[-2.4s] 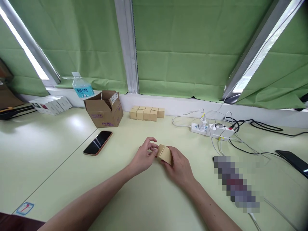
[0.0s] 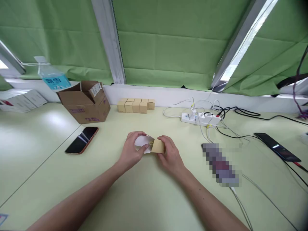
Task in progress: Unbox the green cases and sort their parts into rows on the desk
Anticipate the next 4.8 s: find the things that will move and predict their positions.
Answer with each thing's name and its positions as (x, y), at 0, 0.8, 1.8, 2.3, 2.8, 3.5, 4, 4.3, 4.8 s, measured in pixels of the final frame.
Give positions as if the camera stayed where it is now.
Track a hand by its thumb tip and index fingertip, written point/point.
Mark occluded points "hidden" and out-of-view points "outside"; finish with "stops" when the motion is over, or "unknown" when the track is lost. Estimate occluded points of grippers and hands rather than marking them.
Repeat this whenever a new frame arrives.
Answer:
small tan cardboard box: (157, 146) (154, 147) (165, 136) (165, 131) (163, 135) (149, 129) (157, 128) (152, 130) (158, 128)
green case lid: (151, 144) hidden (139, 141) (146, 147) (149, 155) (144, 158) stops
clear plastic case cover: hidden hidden (146, 143) (154, 152) (150, 159) stops
left hand: (147, 143)/(146, 136) (149, 146)/(152, 144) (143, 132)/(137, 138) (148, 137)/(143, 143) (155, 152)/(150, 153) (151, 140)/(145, 122) (157, 139)/(156, 121) (149, 135)/(148, 125) (152, 140)/(148, 124)
right hand: (161, 151)/(158, 140) (161, 151)/(155, 140) (161, 142)/(175, 128) (148, 153)/(153, 140) (162, 142)/(171, 130) (154, 133)/(154, 125) (163, 128)/(157, 125) (158, 132)/(156, 125) (157, 131)/(160, 125)

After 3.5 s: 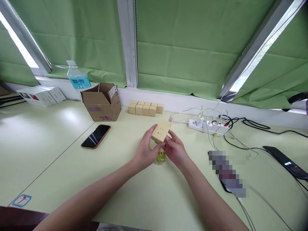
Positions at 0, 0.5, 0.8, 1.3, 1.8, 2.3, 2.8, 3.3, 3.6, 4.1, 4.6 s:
small tan cardboard box: (161, 132) (169, 131) (165, 132) (170, 131) (169, 131) (169, 132) (168, 132) (172, 131) (171, 132) (171, 133) (170, 135)
left hand: (162, 142)/(157, 124) (168, 141)/(168, 125) (161, 137)/(159, 127) (162, 142)/(159, 126) (163, 144)/(159, 129) (161, 148)/(158, 132) (161, 150)/(158, 133) (164, 150)/(159, 132) (165, 142)/(160, 133) (156, 139)/(164, 137) (166, 145)/(162, 149)
right hand: (165, 135)/(165, 128) (174, 131)/(168, 128) (170, 135)/(167, 129) (169, 134)/(170, 128) (169, 135)/(169, 132) (172, 133)/(170, 134) (172, 134)/(170, 133) (175, 132)/(171, 133) (173, 133)/(173, 136) (172, 134)/(169, 131) (171, 134)/(177, 131)

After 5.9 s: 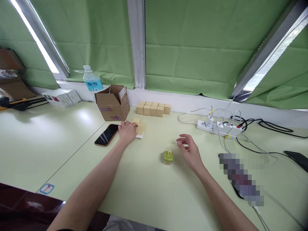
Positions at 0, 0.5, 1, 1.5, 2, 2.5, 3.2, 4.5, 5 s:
green case lid: (168, 155) (168, 155) (168, 155) (175, 152) (160, 134) (157, 134) (161, 138) (167, 145) (170, 142)
clear plastic case cover: (167, 162) (167, 162) (167, 162) (173, 158) (177, 146) (175, 134) hidden (189, 136) (189, 136)
small pink egg-shaped item: hidden hidden hidden hidden (163, 136) (160, 135) (164, 138) (170, 145) (176, 141)
left hand: (135, 128)/(137, 127) (154, 155)/(159, 144) unknown
right hand: (178, 141)/(180, 137) (182, 143)/(180, 141) (177, 146)/(173, 144) (169, 158)/(171, 149) (175, 148)/(177, 142) (175, 136)/(177, 130) (175, 145)/(170, 135) (172, 148)/(168, 141) (176, 145)/(175, 138)

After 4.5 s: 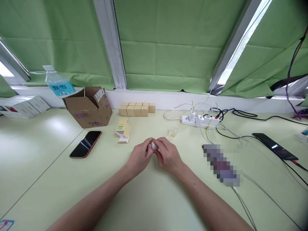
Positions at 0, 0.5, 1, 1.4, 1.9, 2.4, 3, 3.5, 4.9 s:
green case lid: (151, 146) (153, 142) (147, 137) (146, 137) (149, 138) (156, 146) (154, 146) (154, 145) (139, 134)
small pink egg-shaped item: (154, 146) (160, 140) (162, 132) stops
tiny yellow part: hidden hidden hidden hidden hidden hidden hidden (159, 146) (154, 132)
left hand: (150, 146)/(157, 142) (157, 148)/(157, 139) (149, 143)/(148, 134) (148, 143)/(147, 133) (151, 144)/(151, 134) (156, 151)/(159, 139) (154, 151)/(159, 141) (156, 151)/(160, 141) (142, 140)/(140, 131)
right hand: (157, 148)/(152, 142) (160, 144)/(158, 137) (164, 132)/(162, 130) (163, 133)/(160, 129) (160, 137)/(156, 136) (161, 143)/(156, 147) (160, 144)/(156, 144) (160, 144)/(156, 148) (157, 133)/(153, 133)

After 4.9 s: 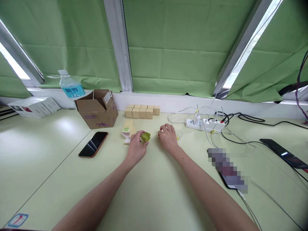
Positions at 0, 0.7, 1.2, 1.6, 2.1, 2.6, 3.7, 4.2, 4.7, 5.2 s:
small tan cardboard box: (156, 110) (156, 110) (156, 110) (157, 111) (160, 111) (161, 153) (165, 152) (161, 155) (172, 145) (170, 144)
green case with clear cover: hidden hidden hidden hidden hidden hidden (159, 152) (152, 148) (145, 144) (159, 163)
left hand: (147, 142)/(145, 133) (145, 138)/(146, 132) (146, 123)/(146, 117) (156, 115)/(156, 106) (161, 115)/(162, 110) (159, 151)/(152, 148) (154, 152)/(157, 153) (154, 152)/(155, 154) (142, 137)/(139, 143) (159, 159)/(161, 159)
right hand: (161, 136)/(158, 136) (171, 150)/(167, 149) (170, 150)/(167, 152) (170, 151)/(167, 151) (170, 150)/(167, 146) (161, 159)/(162, 146) (165, 157)/(166, 147) (162, 161)/(162, 150) (171, 151)/(175, 142) (166, 153)/(174, 138)

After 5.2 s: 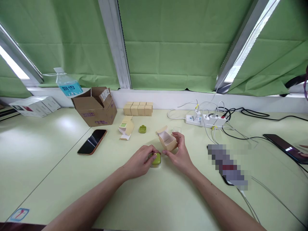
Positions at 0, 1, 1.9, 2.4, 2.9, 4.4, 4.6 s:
small tan cardboard box: (167, 140) (165, 141) (164, 141) (164, 141) (160, 145) (164, 139) (164, 140)
left hand: (156, 155)/(158, 155) (155, 150)/(156, 138) (157, 153)/(158, 143) (157, 153)/(157, 143) (159, 157)/(154, 142) (148, 152)/(160, 148) (150, 153)/(160, 153)
right hand: (163, 149)/(172, 134) (165, 152)/(168, 134) (166, 153)/(169, 131) (163, 156)/(162, 135) (159, 159)/(163, 138) (165, 146)/(166, 138) (165, 146)/(167, 136)

